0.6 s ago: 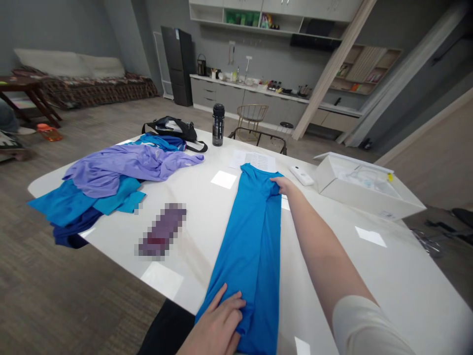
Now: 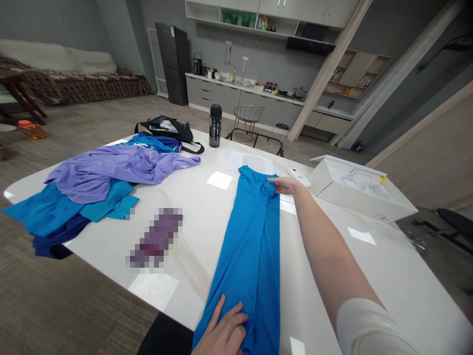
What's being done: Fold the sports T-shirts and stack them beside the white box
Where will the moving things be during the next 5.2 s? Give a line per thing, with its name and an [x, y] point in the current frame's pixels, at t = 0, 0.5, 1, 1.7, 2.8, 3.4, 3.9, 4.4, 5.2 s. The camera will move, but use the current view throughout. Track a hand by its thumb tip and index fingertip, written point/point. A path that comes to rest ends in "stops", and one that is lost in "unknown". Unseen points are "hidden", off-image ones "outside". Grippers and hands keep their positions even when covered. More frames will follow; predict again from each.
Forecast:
plain blue sports T-shirt: [249, 251] [249, 252] [249, 253] [247, 242] [246, 244] [246, 244] [249, 235] stops
left hand: [234, 335]/[244, 341] [233, 340]/[245, 342] [242, 348]/[257, 329] [246, 177]/[248, 171] [262, 192]/[261, 184] [255, 249]/[255, 230] outside/[215, 332] outside [191, 343]/[217, 330]
right hand: [267, 181]/[269, 183] [272, 186]/[275, 186] [271, 183]/[273, 177] [261, 179]/[262, 174] [263, 183]/[265, 179] [255, 233]/[256, 220] outside/[250, 350] outside outside/[266, 348]

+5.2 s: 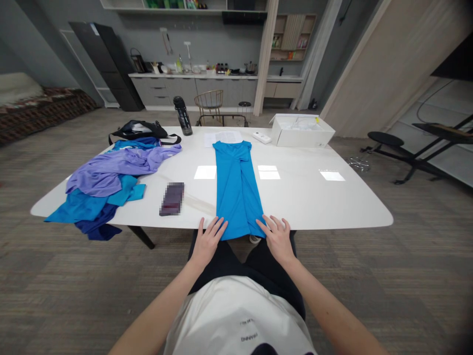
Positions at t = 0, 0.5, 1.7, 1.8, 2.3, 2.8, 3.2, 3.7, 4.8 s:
plain blue sports T-shirt: [238, 189] [237, 190] [238, 168] [237, 166] [236, 170] [236, 170] [236, 166] [244, 138] [384, 133]
left hand: [216, 235]/[228, 223] [218, 230]/[230, 224] [226, 154]/[228, 157] [226, 144]/[228, 147] [221, 145]/[223, 144] [225, 149]/[217, 147] [226, 151]/[222, 148] [231, 130]/[227, 131] [327, 143]/[320, 151]
right hand: [268, 232]/[257, 222] [268, 233]/[253, 225] [254, 156]/[254, 165] [249, 146]/[250, 155] [242, 145]/[244, 149] [241, 147]/[249, 145] [244, 152]/[248, 150] [257, 130]/[261, 129] [354, 143]/[349, 146]

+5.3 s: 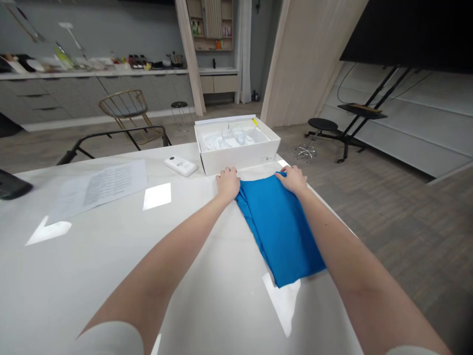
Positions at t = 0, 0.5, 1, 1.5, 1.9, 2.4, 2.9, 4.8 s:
left hand: [239, 177]/[240, 172] [206, 212]/[213, 203] outside unknown
right hand: [278, 172]/[283, 171] [233, 203]/[235, 198] outside outside unknown

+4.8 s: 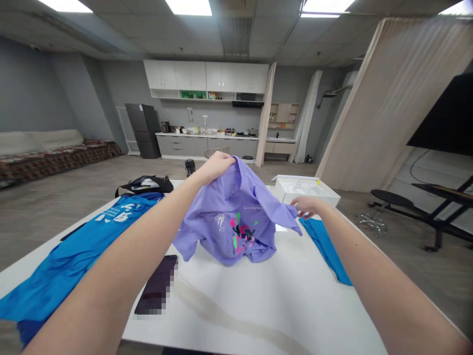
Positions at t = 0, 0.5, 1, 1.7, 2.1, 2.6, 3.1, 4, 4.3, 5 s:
purple printed sports T-shirt: hidden [239, 219] [238, 217] [255, 216] [268, 222] [277, 225] [282, 231] [253, 221] [252, 243] [234, 250]
right hand: [288, 206]/[288, 202] [244, 206]/[248, 201] [277, 178]/[277, 180] [270, 162]/[270, 169] [275, 168]/[270, 172] [289, 176]/[284, 174] [291, 176]/[288, 175] [284, 176]/[281, 186] [275, 229]/[267, 224] [250, 242]/[258, 243]

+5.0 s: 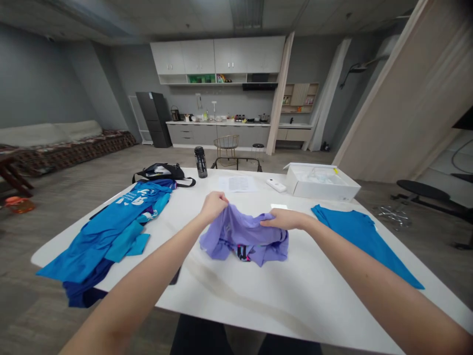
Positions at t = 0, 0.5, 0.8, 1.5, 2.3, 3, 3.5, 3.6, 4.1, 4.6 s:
purple printed sports T-shirt: [244, 235] [246, 237] [246, 236] [247, 213] [267, 195] [246, 221] [261, 205] [262, 208] [276, 222] [249, 229]
left hand: [225, 209]/[227, 208] [237, 246]/[231, 241] [239, 236]/[232, 238] [211, 154]/[209, 160] [197, 118]/[197, 120] [118, 61]/[130, 67] outside/[94, 62] outside/[53, 36] [144, 39]/[151, 82] [223, 173]/[221, 178]
right hand: [260, 228]/[268, 229] [264, 237]/[277, 239] [266, 235]/[278, 237] [277, 187]/[271, 189] [340, 125]/[345, 129] outside outside unknown

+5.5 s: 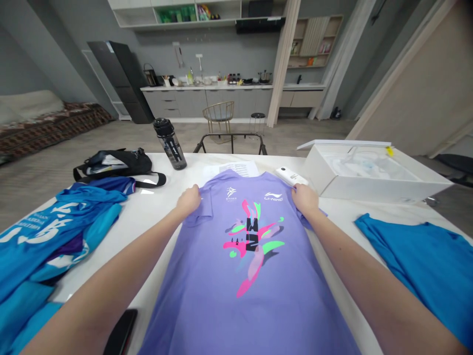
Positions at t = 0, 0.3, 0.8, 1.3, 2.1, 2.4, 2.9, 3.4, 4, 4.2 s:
purple printed sports T-shirt: [248, 254] [247, 262] [244, 267] [244, 274] [235, 313] [237, 331] outside outside outside outside
left hand: [199, 194]/[199, 194] [186, 202]/[186, 206] [184, 201]/[182, 190] [150, 198]/[153, 195] outside/[190, 337] outside outside outside outside outside
right hand: [293, 189]/[294, 190] [291, 190]/[293, 187] [266, 230]/[267, 216] [266, 231]/[268, 215] [295, 332]/[295, 325] outside outside outside outside outside

